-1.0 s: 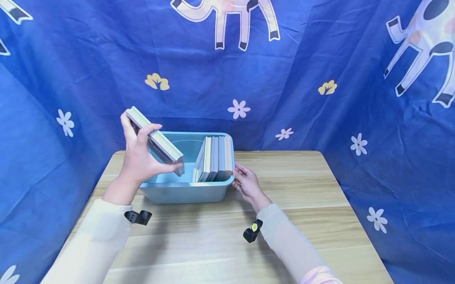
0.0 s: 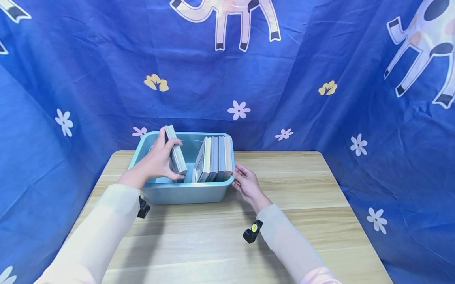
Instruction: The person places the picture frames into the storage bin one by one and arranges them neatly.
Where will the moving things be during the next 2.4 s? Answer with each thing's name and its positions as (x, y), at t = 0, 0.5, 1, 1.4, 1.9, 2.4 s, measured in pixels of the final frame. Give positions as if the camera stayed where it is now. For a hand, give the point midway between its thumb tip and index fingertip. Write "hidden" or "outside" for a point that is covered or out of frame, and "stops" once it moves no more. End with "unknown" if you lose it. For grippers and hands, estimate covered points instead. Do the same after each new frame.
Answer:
gray picture frame: (176, 151) (184, 155) (190, 157) (194, 157) (197, 158) (199, 159)
left hand: (170, 161) (176, 163) (181, 166) (186, 166) (189, 164) (191, 162)

